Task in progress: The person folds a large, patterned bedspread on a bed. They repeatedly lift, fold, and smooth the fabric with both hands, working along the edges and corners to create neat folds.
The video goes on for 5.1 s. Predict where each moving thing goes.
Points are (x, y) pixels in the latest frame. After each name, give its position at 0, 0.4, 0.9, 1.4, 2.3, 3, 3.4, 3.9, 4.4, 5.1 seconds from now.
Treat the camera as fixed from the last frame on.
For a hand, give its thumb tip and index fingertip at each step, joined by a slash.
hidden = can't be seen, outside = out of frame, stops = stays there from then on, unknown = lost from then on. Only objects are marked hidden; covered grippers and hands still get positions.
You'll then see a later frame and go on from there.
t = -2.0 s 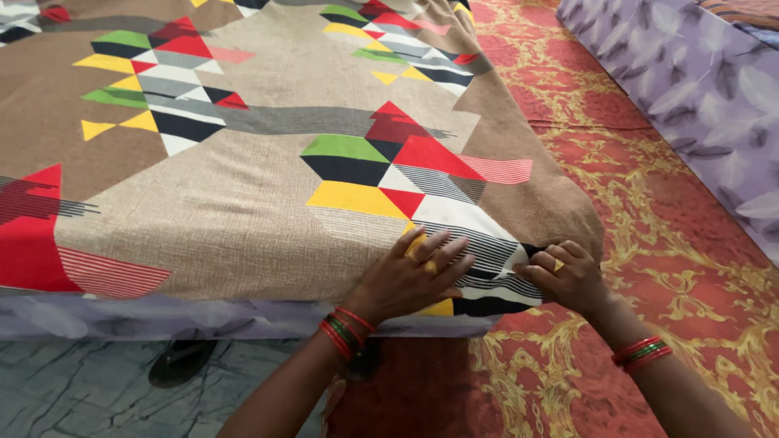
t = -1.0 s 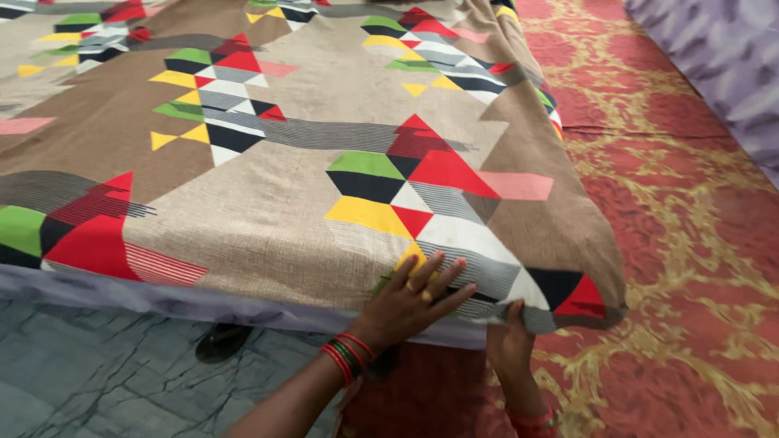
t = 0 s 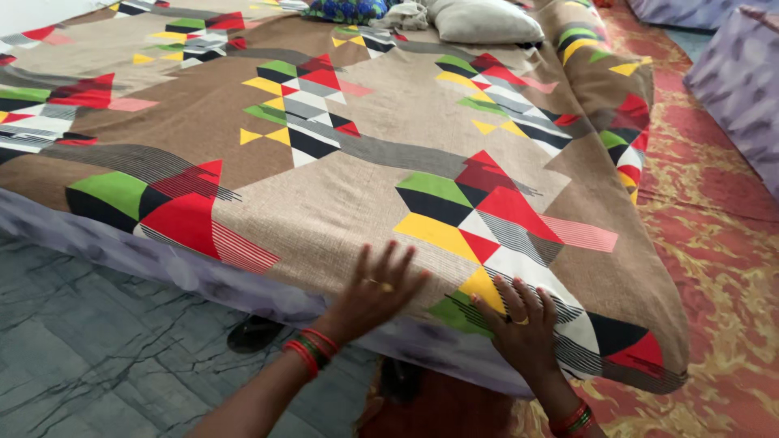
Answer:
brown geometric-patterned bedspread: (353, 164) (349, 167) (340, 170) (326, 171) (317, 166) (302, 161) (294, 161) (273, 154) (261, 157) (255, 155)
left hand: (408, 290)/(428, 268) (404, 295)/(427, 283) (396, 303)/(415, 281) (295, 267)/(326, 267) (308, 267)/(325, 271) (273, 256)/(292, 260) (279, 258)/(298, 259) (222, 240)/(241, 238) (234, 245)/(249, 242) (183, 221)/(202, 228)
right hand: (497, 315)/(479, 299) (499, 318)/(480, 304) (417, 297)/(397, 262) (425, 294)/(390, 269) (335, 270)/(297, 244) (319, 293)/(292, 262) (318, 264)/(287, 242) (320, 271)/(297, 256) (242, 274)/(223, 237) (254, 253)/(226, 232)

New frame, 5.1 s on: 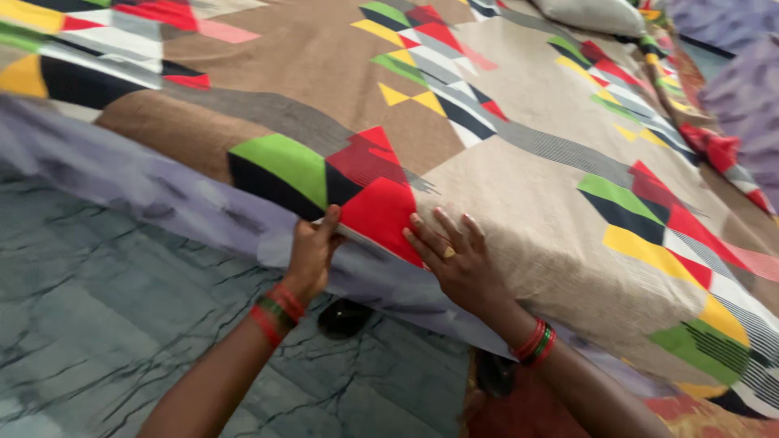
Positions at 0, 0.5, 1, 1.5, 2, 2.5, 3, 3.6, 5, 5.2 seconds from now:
brown geometric-patterned bedspread: (456, 144) (428, 142) (423, 135) (423, 134) (429, 131) (435, 126) (440, 127) (443, 134) (417, 144) (415, 146)
left hand: (337, 206)/(351, 215) (308, 194)/(321, 200) (292, 185)/(301, 187) (243, 173)/(270, 179) (239, 176)/(260, 181) (243, 181)/(259, 195) (212, 162)/(228, 178) (207, 175)/(220, 185) (189, 167)/(199, 159) (196, 174)/(204, 169)
right hand: (433, 255)/(408, 229) (385, 232)/(356, 205) (374, 244)/(357, 211) (352, 223)/(346, 216) (340, 230)/(339, 220) (341, 229)/(326, 217) (334, 229)/(330, 220) (316, 229)/(316, 220) (320, 233)/(319, 227) (294, 239)/(303, 226)

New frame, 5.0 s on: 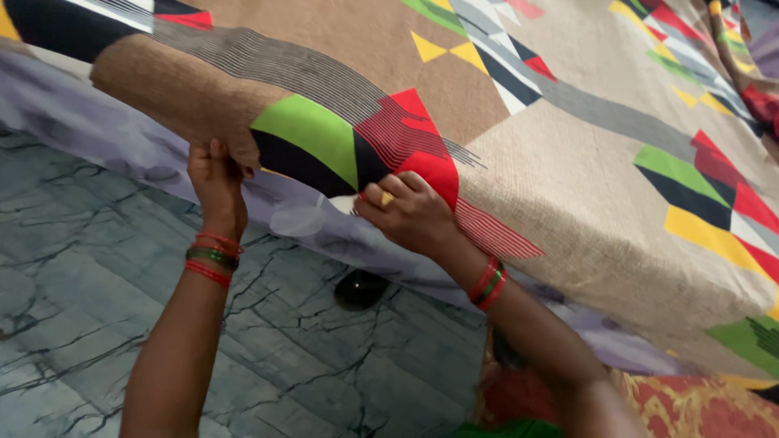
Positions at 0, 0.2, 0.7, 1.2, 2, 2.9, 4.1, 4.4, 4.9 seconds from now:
brown geometric-patterned bedspread: (475, 109) (470, 112) (449, 97) (456, 92) (454, 93) (487, 87) (513, 95) (528, 98) (580, 113)
left hand: (211, 132)/(221, 122) (217, 139)/(225, 133) (143, 121)/(169, 102) (171, 130)/(178, 127) (185, 112)/(218, 120) (251, 122)/(247, 123) (392, 212)/(423, 197) (492, 260)/(531, 244) (478, 227)/(521, 218)
right hand: (363, 212)/(362, 204) (334, 218)/(344, 204) (309, 170)/(270, 143) (310, 173)/(273, 146) (305, 171)/(278, 150) (406, 217)/(382, 190) (522, 256)/(503, 234) (520, 276)/(506, 260) (600, 297)/(595, 259)

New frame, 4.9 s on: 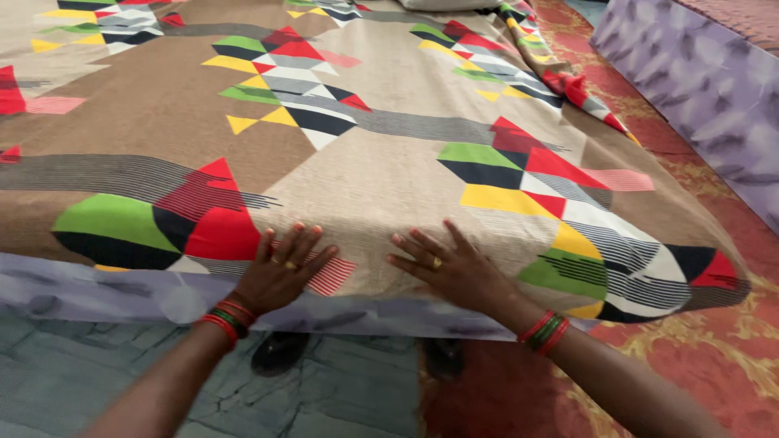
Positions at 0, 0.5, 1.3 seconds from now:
brown geometric-patterned bedspread: (335, 148) (335, 160) (345, 160)
left hand: (306, 264)/(333, 245) (369, 269)/(403, 249) (415, 304)/(448, 264)
right hand: (416, 292)/(386, 261) (422, 282)/(392, 272) (464, 281)/(439, 267)

